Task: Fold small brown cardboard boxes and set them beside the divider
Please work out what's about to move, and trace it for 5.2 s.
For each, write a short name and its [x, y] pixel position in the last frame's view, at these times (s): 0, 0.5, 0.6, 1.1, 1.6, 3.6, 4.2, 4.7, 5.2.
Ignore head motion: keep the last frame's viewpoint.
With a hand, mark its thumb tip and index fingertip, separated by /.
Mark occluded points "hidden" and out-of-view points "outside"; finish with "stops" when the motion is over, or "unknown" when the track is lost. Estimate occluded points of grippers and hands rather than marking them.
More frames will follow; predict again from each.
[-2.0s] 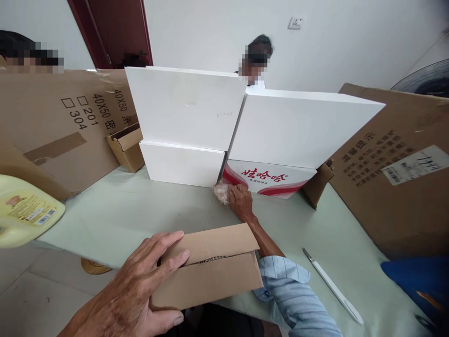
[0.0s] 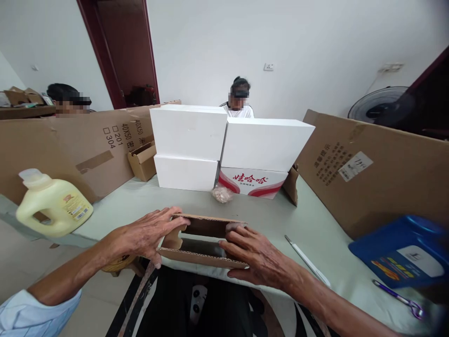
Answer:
small brown cardboard box: [202, 243] [214, 241] [215, 239] [232, 238] [355, 188] hidden hidden [296, 178] [296, 178]
small brown cardboard box: [143, 162] [143, 162] [143, 162] [143, 162] [143, 162] [147, 160] [136, 173] [170, 214] [192, 227]
left hand: [164, 263]/[187, 225] [180, 256]/[173, 214] [186, 245]/[169, 209] [194, 219]/[171, 195] [187, 244]/[186, 238] [146, 164]/[144, 157] [127, 178]/[126, 181] [137, 234]/[134, 245] [155, 247]/[156, 256]
right hand: [225, 271]/[218, 247] [240, 253]/[256, 230] [245, 250]/[262, 229] [267, 266]/[271, 281] [359, 214]/[352, 222] unknown

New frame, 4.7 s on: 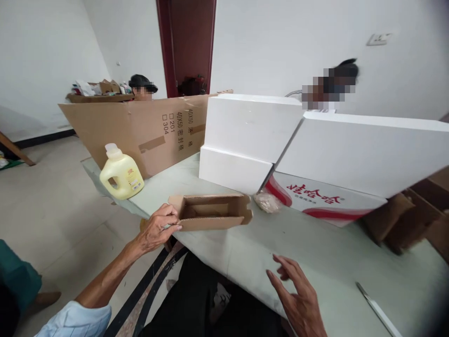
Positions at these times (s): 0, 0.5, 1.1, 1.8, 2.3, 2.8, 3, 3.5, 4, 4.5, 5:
small brown cardboard box: [212, 212] [237, 235] [239, 235] [230, 224] [243, 259] [243, 267] [246, 258] [243, 237] [243, 232] stops
left hand: [180, 223]/[176, 231] [196, 242]/[196, 251] [195, 239]/[195, 249] [195, 228]/[196, 231] [188, 260]/[216, 246] [202, 237]/[217, 236] [209, 222]/[219, 224] [204, 246]/[216, 206] [207, 236]/[222, 210] [219, 233]/[222, 210] [214, 228]/[224, 220]
right hand: [272, 271]/[273, 257] [265, 266]/[267, 248] [270, 262]/[265, 250] [251, 236]/[246, 237] [259, 224]/[268, 231] [262, 216]/[270, 227] [252, 237]/[244, 218] [243, 219]/[241, 218] [239, 215]/[240, 218] [242, 211]/[245, 222] [278, 195]/[274, 199]

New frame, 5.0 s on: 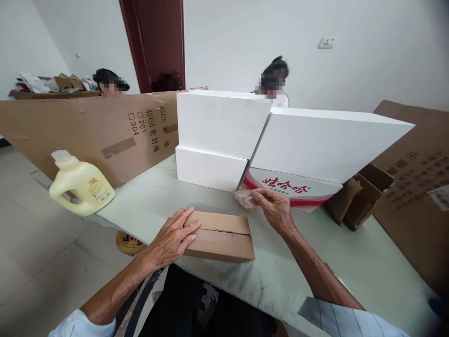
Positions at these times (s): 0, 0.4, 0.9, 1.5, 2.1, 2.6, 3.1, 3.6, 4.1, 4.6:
small brown cardboard box: [218, 237] [221, 230] [221, 226] [221, 227] [215, 239] [214, 245] [217, 256] [216, 260] [216, 257] [226, 260]
left hand: [192, 233]/[202, 223] [190, 230]/[201, 221] [190, 229]/[202, 220] [191, 230]/[203, 219] [194, 232]/[200, 218] [191, 243]/[201, 214] [184, 243]/[190, 229] [180, 261]/[200, 227] [171, 258]/[193, 227] [177, 257]/[188, 220]
right hand: [251, 191]/[249, 195] [259, 189]/[256, 193] [249, 194]/[247, 198] [244, 202]/[242, 196] [245, 206]/[246, 193] [251, 253]/[247, 221] [240, 262]/[242, 239] [236, 266]/[242, 270] [237, 283]/[235, 260] [246, 274]/[250, 242]

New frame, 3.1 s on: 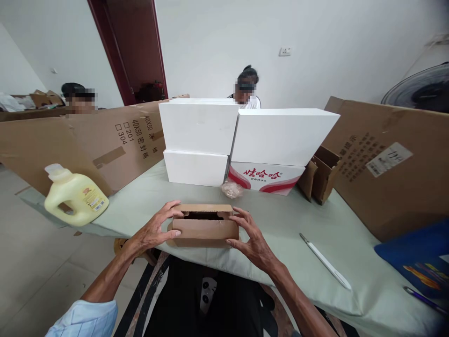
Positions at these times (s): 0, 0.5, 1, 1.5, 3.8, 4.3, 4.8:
small brown cardboard box: [203, 226] [202, 229] [203, 228] [207, 223] [335, 179] [348, 180] [350, 176]
left hand: [179, 230]/[183, 219] [177, 247]/[192, 216] [169, 246]/[186, 217] [175, 243]/[181, 211] unknown
right hand: [228, 238]/[228, 220] [224, 242]/[230, 244] [227, 256]/[223, 238] [230, 243]/[231, 218] [330, 191]/[337, 194] [344, 198]/[344, 199] [279, 224]/[278, 221]

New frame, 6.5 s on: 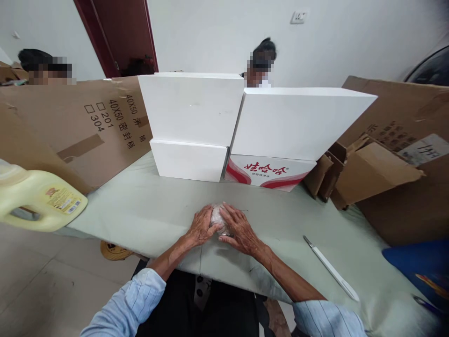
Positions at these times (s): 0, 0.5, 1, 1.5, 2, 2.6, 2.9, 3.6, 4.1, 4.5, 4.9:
left hand: [219, 225]/[215, 209] [221, 227]/[213, 204] [224, 231]/[226, 208] [224, 225]/[214, 201] [219, 221]/[219, 208] [219, 222]/[219, 203] [220, 223]/[223, 211] [220, 231]/[219, 207] [222, 225]/[220, 207] [222, 225]/[220, 209] [220, 219]/[215, 202]
right hand: [217, 235]/[219, 208] [222, 219]/[220, 207] [220, 220]/[217, 209] [233, 219]/[232, 206] [225, 221]/[220, 209] [228, 217]/[225, 203] [227, 224]/[224, 210] [227, 233]/[227, 218] [228, 228]/[225, 215] [223, 236]/[229, 219] [219, 236]/[226, 218]

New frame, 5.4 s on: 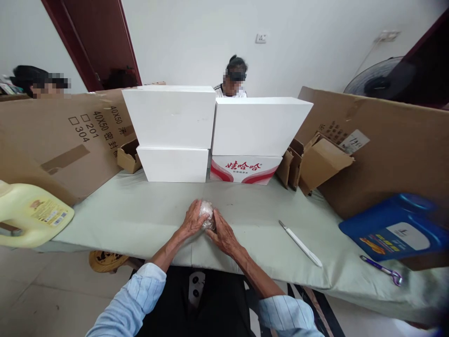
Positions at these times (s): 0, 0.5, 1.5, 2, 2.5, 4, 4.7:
small brown cardboard box: [128, 157] [128, 157] [128, 157] [125, 151] [97, 198] [191, 250] [179, 254]
crumpled ball of clear tape: [206, 214] [233, 195] [235, 184] stops
left hand: [206, 215]/[202, 201] [194, 228]/[192, 211] [133, 163]/[133, 150] [132, 162]/[130, 159] [98, 231]/[106, 230] [161, 268]/[175, 238] [153, 275]/[163, 210]
right hand: [207, 230]/[212, 209] [230, 202]/[239, 190] unknown

